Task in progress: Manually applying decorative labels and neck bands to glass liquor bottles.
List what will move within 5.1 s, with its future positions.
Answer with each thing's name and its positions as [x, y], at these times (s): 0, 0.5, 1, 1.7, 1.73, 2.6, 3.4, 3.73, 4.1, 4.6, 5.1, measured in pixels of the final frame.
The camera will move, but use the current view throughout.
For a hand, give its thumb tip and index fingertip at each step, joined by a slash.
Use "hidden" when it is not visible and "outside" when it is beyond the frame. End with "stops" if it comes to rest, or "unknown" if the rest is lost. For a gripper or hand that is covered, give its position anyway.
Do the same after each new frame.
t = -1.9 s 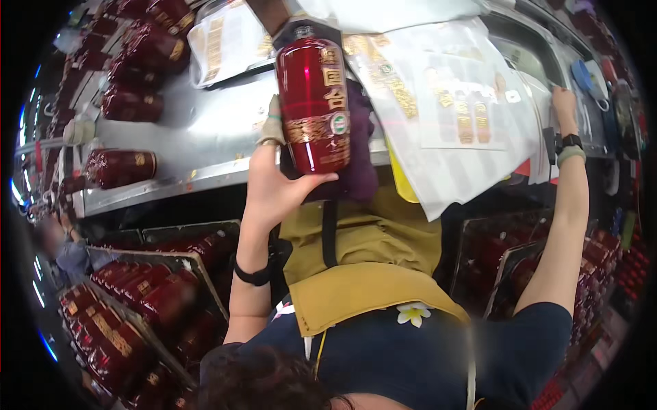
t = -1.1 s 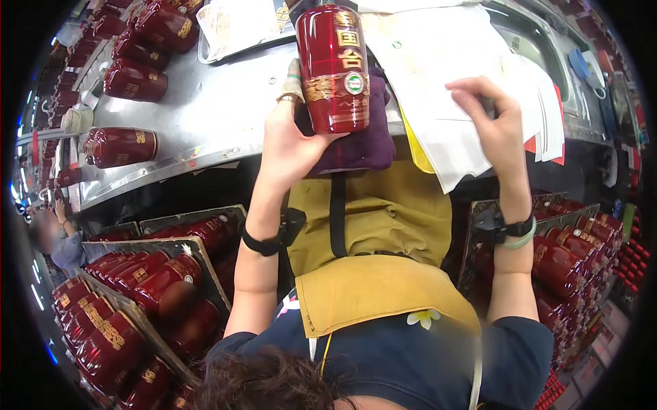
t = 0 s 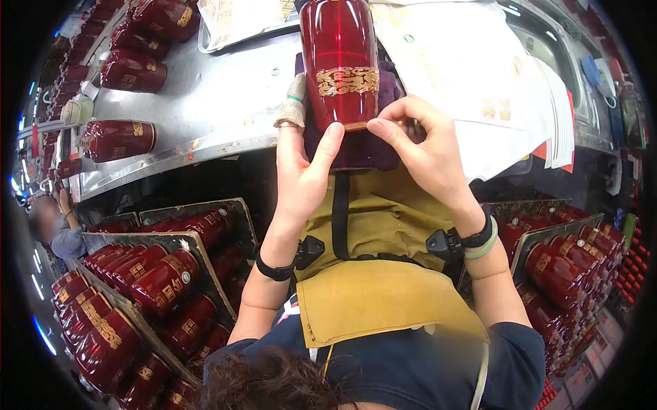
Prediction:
left hand: [337, 126]/[303, 82] [335, 125]/[304, 82] [337, 124]/[307, 83] [330, 124]/[307, 85] [327, 125]/[304, 86] [322, 131]/[321, 115] [327, 127]/[320, 114] [326, 131]/[323, 117] [329, 132]/[322, 109] [326, 128]/[320, 114] [335, 126]/[328, 111]
right hand: [372, 128]/[380, 125] [370, 125]/[378, 128] [371, 125]/[378, 128] [369, 125]/[380, 129] [369, 125]/[380, 129] [391, 126]/[399, 125] [387, 122]/[395, 122] [390, 125]/[398, 124] [390, 122]/[398, 122] [385, 125]/[393, 123] unknown

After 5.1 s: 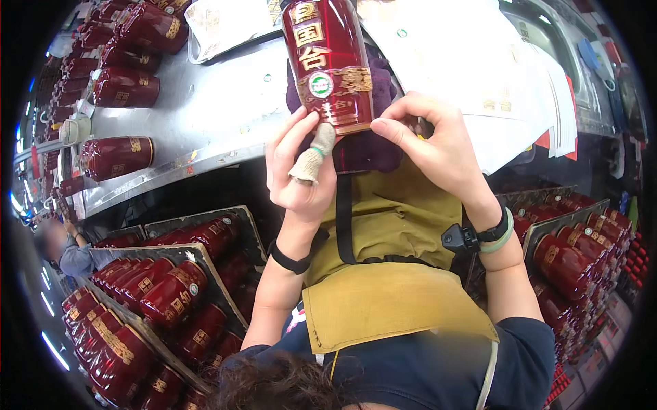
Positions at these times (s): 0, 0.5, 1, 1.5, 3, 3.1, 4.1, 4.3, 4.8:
left hand: [331, 129]/[322, 116] [338, 133]/[340, 121] [331, 134]/[313, 117] [324, 131]/[309, 116] [331, 131]/[325, 115] [334, 131]/[327, 114] [320, 131]/[309, 115] [321, 132]/[307, 115] [318, 133]/[303, 116]

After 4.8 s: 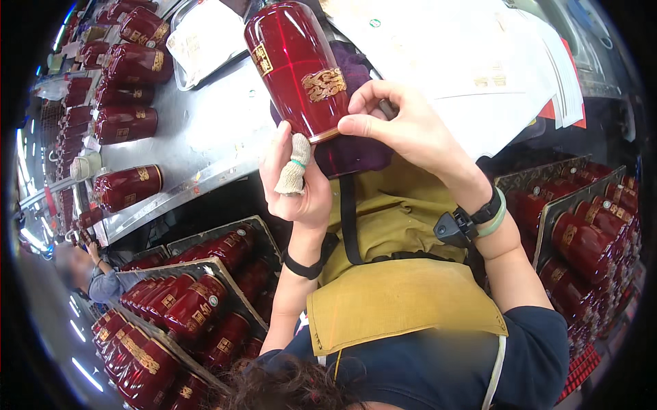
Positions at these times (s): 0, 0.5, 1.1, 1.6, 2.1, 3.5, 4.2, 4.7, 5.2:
red glass liquor bottle: [297, 71] [300, 71] [296, 66] [297, 69] [294, 72] [233, 115] [137, 171] [143, 174] [143, 174]
red glass liquor bottle: [125, 124] [125, 124] [125, 124] [125, 124] [125, 124] [125, 124] [125, 124] [118, 121] [140, 97]
thin gold decal strip: [324, 135] [316, 138] [326, 132] [328, 132] [321, 134] [292, 172] hidden hidden [176, 164]
dark flat scraper card: [387, 108] [392, 128] [362, 153] [369, 144] [368, 141] [399, 114] [354, 115] [370, 102] hidden
left hand: [304, 141]/[285, 128] [325, 143]/[291, 126] [314, 137]/[307, 111] [320, 132]/[302, 107] [306, 136]/[284, 105] [215, 105]/[223, 90] [148, 144]/[124, 187] [124, 96]/[107, 145] [141, 83]/[127, 108]
right hand: [343, 122]/[351, 119] [380, 91]/[367, 101] [354, 122]/[353, 115] [364, 116]/[364, 112] [365, 113]/[364, 108] [401, 81]/[398, 79] [356, 88]/[357, 85] [376, 77]/[376, 74] [364, 85]/[355, 82]

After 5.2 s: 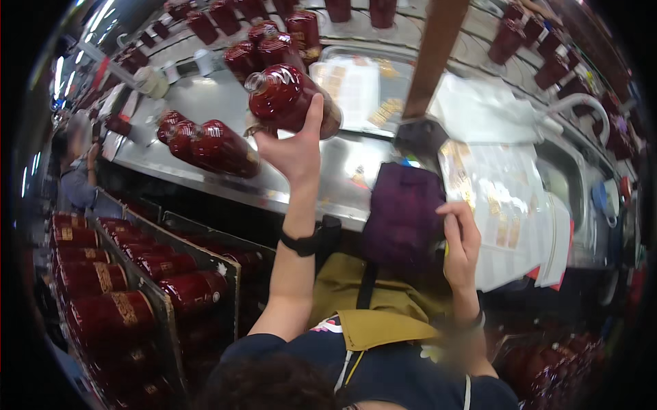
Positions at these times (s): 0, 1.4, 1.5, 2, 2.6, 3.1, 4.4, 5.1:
red glass liquor bottle: [294, 101] [409, 185] [407, 184] [409, 183] [414, 182] stops
thin gold decal strip: hidden hidden hidden hidden [463, 228] [409, 235] stops
left hand: [312, 97]/[275, 97] [406, 256]/[400, 174] [401, 248]/[398, 172] [404, 238]/[395, 173] [406, 233]/[397, 182] [398, 230]/[384, 190] [399, 227]/[383, 190] [395, 234]/[396, 225]
right hand: [446, 218]/[442, 213] [553, 203]/[555, 191] [551, 209]/[551, 194] [557, 176]/[557, 177] [468, 230]/[470, 228] [423, 240]/[426, 241] stops

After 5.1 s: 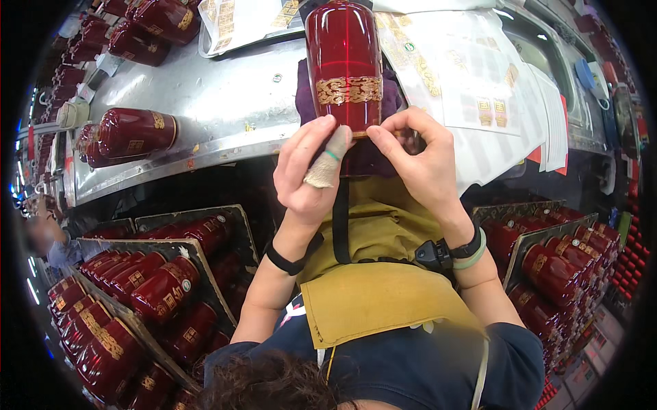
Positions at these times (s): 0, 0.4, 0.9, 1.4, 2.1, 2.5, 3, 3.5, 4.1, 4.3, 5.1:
left hand: [339, 139]/[332, 126] [330, 134]/[329, 123] [336, 136]/[339, 126] [330, 135]/[326, 123] [332, 135]/[324, 122] [344, 133]/[346, 123] [336, 135]/[333, 124] [338, 136]/[322, 121] [330, 138]/[327, 123] [337, 136]/[345, 126] [329, 133]/[320, 116]
right hand: [373, 132]/[383, 136] [394, 132]/[400, 135] [390, 131]/[398, 134] [388, 132]/[395, 130] [388, 131]/[394, 128] [388, 128]/[396, 127] [391, 130]/[400, 129] [388, 129]/[395, 127] stops

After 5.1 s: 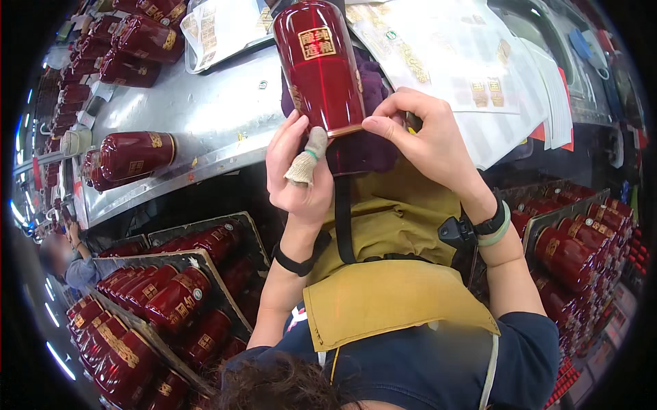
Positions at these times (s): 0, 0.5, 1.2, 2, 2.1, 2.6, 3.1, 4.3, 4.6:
thin gold decal strip: [345, 130] [351, 128] [347, 129] [334, 133] [335, 132] [336, 132] [334, 131] [340, 127] [328, 130]
dark flat scraper card: hidden hidden hidden hidden hidden hidden [405, 124] [369, 145] [369, 144]
left hand: [316, 133]/[303, 118] [327, 135]/[324, 121] [317, 132]/[308, 119] [317, 135]/[307, 124] unknown
right hand: [370, 123]/[377, 120] [368, 123]/[376, 120] [371, 115]/[382, 113] [350, 124]/[363, 122] [351, 126]/[362, 123] [352, 123]/[362, 124] [408, 103]/[402, 94] [371, 116]/[372, 111] [370, 115]/[371, 109]

